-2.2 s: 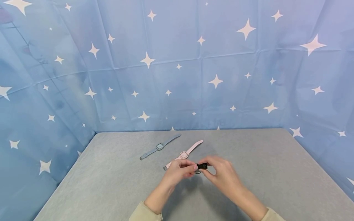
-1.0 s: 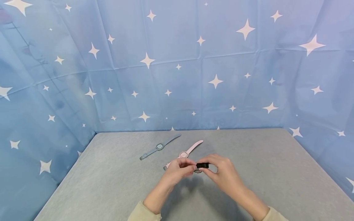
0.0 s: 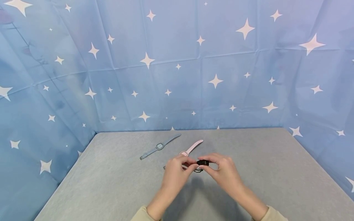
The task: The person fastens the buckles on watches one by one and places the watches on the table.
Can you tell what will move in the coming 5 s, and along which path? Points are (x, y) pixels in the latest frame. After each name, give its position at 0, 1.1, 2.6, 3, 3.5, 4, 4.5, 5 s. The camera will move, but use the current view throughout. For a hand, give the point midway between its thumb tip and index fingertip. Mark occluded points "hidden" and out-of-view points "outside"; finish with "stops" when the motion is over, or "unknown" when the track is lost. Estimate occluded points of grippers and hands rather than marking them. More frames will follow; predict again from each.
left hand: (202, 164) (199, 164) (196, 165) stops

